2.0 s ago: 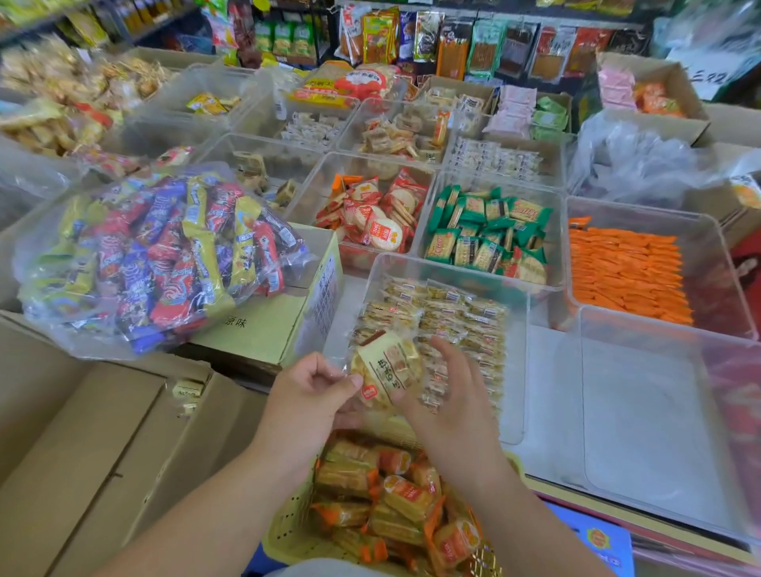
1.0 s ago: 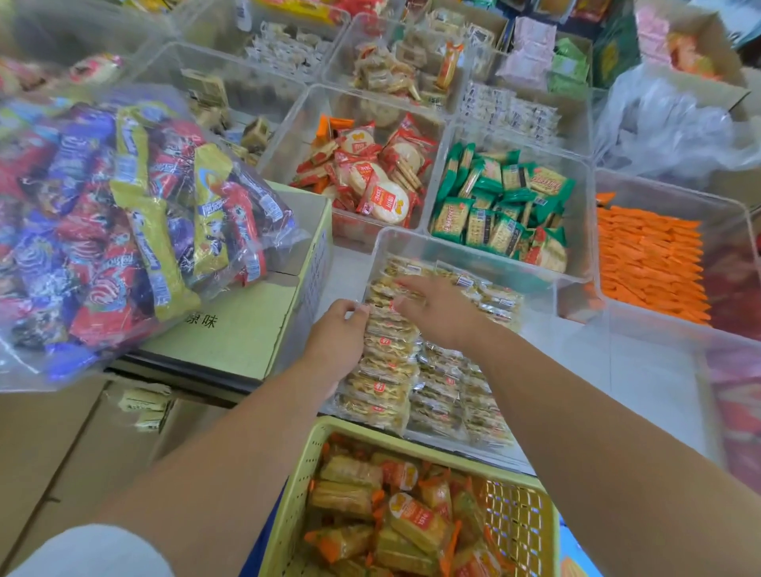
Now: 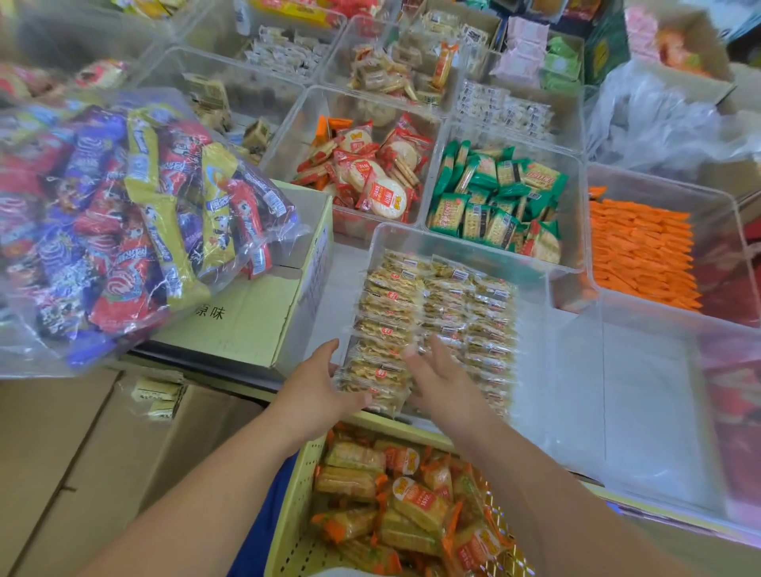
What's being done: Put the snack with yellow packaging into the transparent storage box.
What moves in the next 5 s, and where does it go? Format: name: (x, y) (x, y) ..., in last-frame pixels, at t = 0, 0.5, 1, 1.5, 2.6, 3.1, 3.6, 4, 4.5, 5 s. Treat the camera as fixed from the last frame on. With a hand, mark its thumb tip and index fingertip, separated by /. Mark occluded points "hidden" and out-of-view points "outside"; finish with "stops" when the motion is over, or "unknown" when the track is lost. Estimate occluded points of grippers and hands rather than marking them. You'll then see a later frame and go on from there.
yellow snack packet: (157, 390) (157, 390) (157, 390) (175, 392) (64, 468) (175, 455) (390, 411) (431, 352) (423, 231) (390, 261)
yellow snack packet: (160, 409) (160, 409) (160, 409) (193, 411) (53, 460) (156, 458) (362, 407) (363, 309) (317, 311) (309, 312)
left hand: (377, 393)/(336, 332) (304, 414)/(297, 381) (132, 424)/(105, 403) (164, 391)/(180, 384) (48, 476)/(3, 452) (185, 498)/(109, 407) (344, 457)/(379, 385) (339, 321)/(360, 276) (292, 313)/(296, 278) (288, 313)/(290, 282)
right hand: (403, 343)/(431, 326) (363, 386)/(394, 328) (131, 499)/(138, 436) (129, 488)/(136, 442) (114, 493)/(130, 420) (151, 453)/(153, 432) (387, 407)/(388, 390) (458, 371)/(447, 344) (452, 220)/(431, 195) (417, 270)/(389, 250)

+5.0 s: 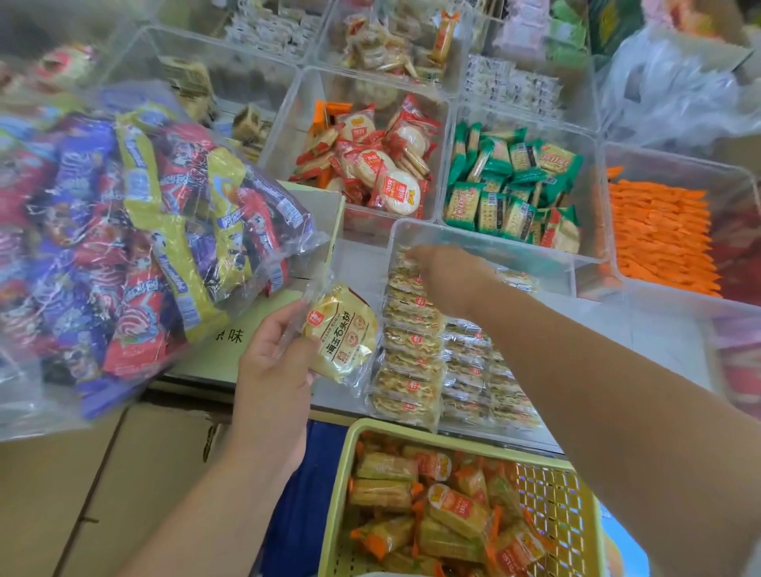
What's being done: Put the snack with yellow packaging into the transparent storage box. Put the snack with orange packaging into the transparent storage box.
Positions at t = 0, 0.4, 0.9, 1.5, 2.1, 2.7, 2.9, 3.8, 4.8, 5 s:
yellow snack packet: (340, 333) (339, 318) (458, 316) (411, 245) (408, 249) (429, 251) stops
bunch of orange snack packets: hidden hidden hidden hidden hidden (464, 537) (465, 535) (454, 523) outside outside
bunch of orange snack packets: hidden hidden hidden hidden hidden (415, 529) (421, 525) (422, 531) outside outside
left hand: (319, 338)/(319, 304) (329, 333)/(328, 284) (438, 390)/(413, 320) (426, 411)/(366, 341) (425, 405)/(375, 350) (447, 550)/(435, 471) (436, 571)/(425, 452) outside/(415, 507) outside outside
right hand: (440, 272)/(408, 251) (401, 307)/(392, 294) (469, 318)/(458, 304) (423, 246)/(419, 246) (417, 255)/(410, 227) (496, 556)/(483, 504) outside/(473, 486) (470, 555)/(463, 500) outside outside

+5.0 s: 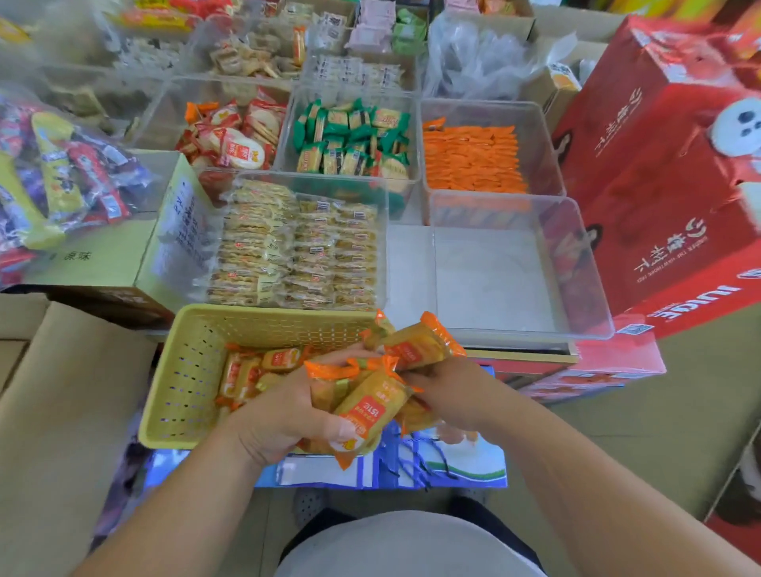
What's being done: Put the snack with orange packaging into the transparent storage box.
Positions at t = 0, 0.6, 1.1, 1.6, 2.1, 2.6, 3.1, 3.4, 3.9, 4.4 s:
bunch of orange snack packets: (416, 351) (537, 311) (540, 287) (469, 303) (470, 319) (459, 316) (450, 330) (453, 327) (458, 321) (463, 316)
bunch of orange snack packets: (359, 404) (494, 363) (457, 353) (460, 320) (456, 326) (455, 330) (449, 333) (449, 327) (481, 309) (472, 315)
left hand: (361, 428)/(384, 352) (514, 363)/(496, 350) (471, 347)/(459, 338) (467, 318)/(467, 301) (470, 324)/(447, 312) (474, 322)/(448, 317) (460, 332)/(447, 321) (459, 320)/(448, 318) (480, 291)/(474, 283) (457, 308)/(473, 297)
right hand: (391, 369)/(392, 386) (529, 332)/(553, 343) (538, 298)/(554, 308) (487, 307)/(490, 303) (508, 340)/(483, 302) (468, 298)/(470, 299) (469, 316)/(446, 301) (465, 317)/(454, 302) (468, 284)/(453, 297) (463, 290)/(448, 304)

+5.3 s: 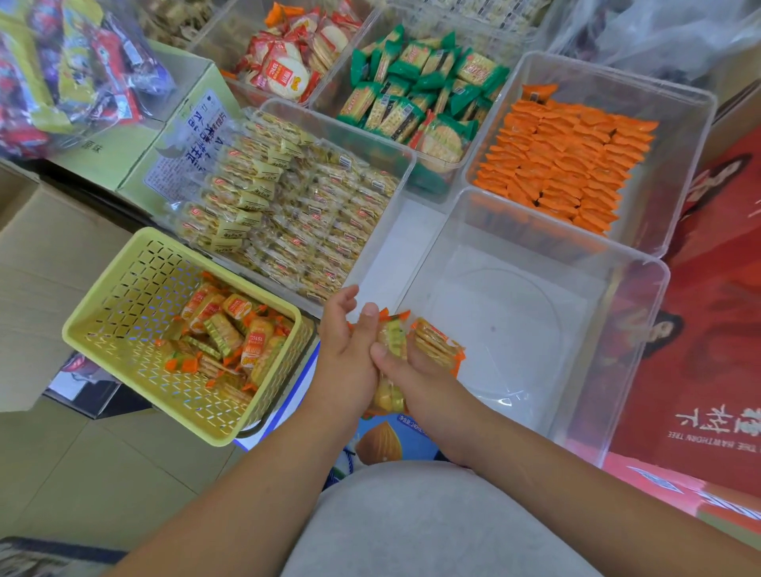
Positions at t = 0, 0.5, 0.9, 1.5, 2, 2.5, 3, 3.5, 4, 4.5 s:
bunch of orange snack packets: (389, 363) (485, 285) (444, 307) (438, 311) (451, 325) stops
bunch of orange snack packets: hidden hidden hidden hidden (196, 330) (196, 330) (209, 337) (212, 332) (215, 331) (137, 306)
left hand: (367, 299)/(364, 283) (408, 351)/(381, 315) (405, 356)/(381, 318) (410, 351)/(382, 320) (257, 343)/(254, 329) (223, 372)/(252, 299) (232, 364)/(246, 312) (236, 366)/(261, 313) (235, 346)/(256, 312) (192, 325)/(169, 296)
right hand: (373, 337)/(361, 323) (467, 296)/(508, 265) (434, 316)/(455, 285) (439, 328)/(446, 281) (414, 326)/(435, 284) (251, 384)/(267, 338) (264, 392)/(268, 355) (261, 389)/(261, 353) (258, 389)/(257, 354) (250, 380)/(270, 340)

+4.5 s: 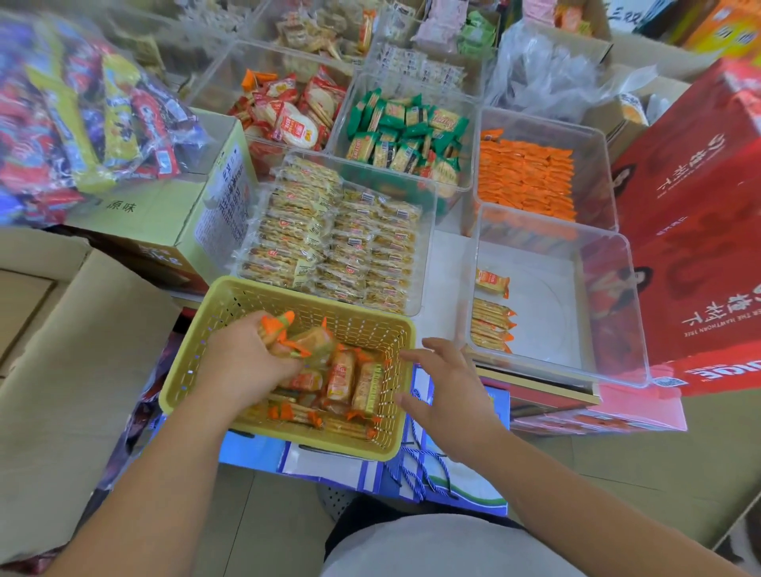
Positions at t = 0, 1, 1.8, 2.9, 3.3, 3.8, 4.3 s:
orange snack packet: (491, 282) (491, 282) (491, 282) (494, 285) (498, 302) stops
bunch of orange snack packets: (295, 339) (544, 351) (570, 294) (569, 295) (569, 283) (486, 272) (480, 282)
left hand: (306, 360)/(277, 336) (481, 334)/(481, 337) (568, 283)/(513, 295) (486, 290)/(484, 280) (494, 304)/(487, 300) (499, 316)/(495, 284) (506, 330)/(474, 278)
right hand: (395, 389)/(397, 349) (540, 345)/(524, 353) (548, 291)/(543, 283) (559, 291)/(559, 288) (557, 284)/(553, 285) (478, 285)/(488, 253) (487, 279)/(486, 263)

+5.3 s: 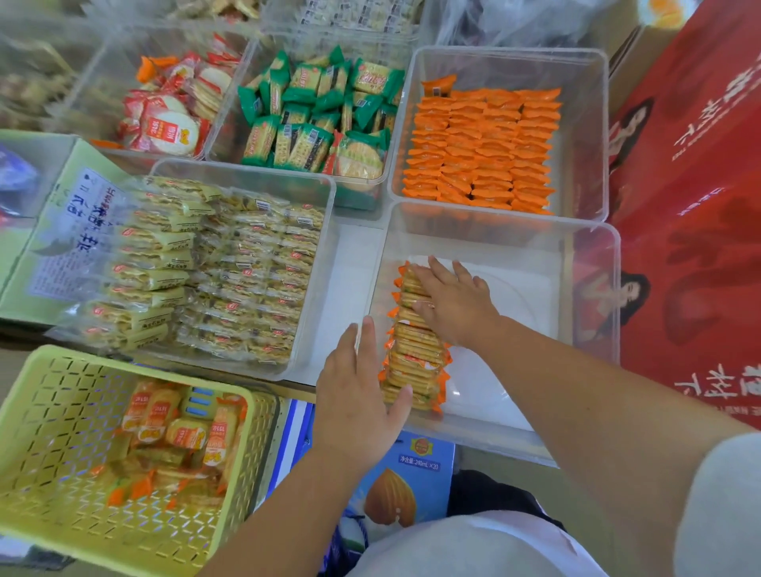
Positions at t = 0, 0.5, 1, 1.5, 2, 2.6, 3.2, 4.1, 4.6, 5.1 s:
bunch of orange snack packets: (413, 295) (426, 294) (426, 294) (426, 294) (426, 294) (426, 294) (426, 294) (441, 291) (440, 295) (429, 288)
bunch of orange snack packets: (151, 410) (151, 410) (129, 402) (153, 400) (144, 404) (212, 481) (417, 432) (478, 265) (454, 264) (457, 263)
left hand: (407, 379)/(361, 314) (218, 460)/(206, 421) (160, 413)/(153, 386) (175, 421)/(185, 393) (161, 428)/(171, 412) (222, 544)/(234, 547) (412, 458)/(403, 397) (445, 308)/(432, 267) (449, 312)/(426, 281) (410, 327)/(390, 261)
right hand: (417, 300)/(416, 262) (333, 364)/(343, 316) (228, 474)/(223, 432) (240, 471)/(217, 436) (228, 474)/(210, 442) (213, 506)/(219, 394) (431, 471)/(414, 392) (481, 283)/(496, 259) (471, 283)/(470, 252) (459, 285)/(477, 246)

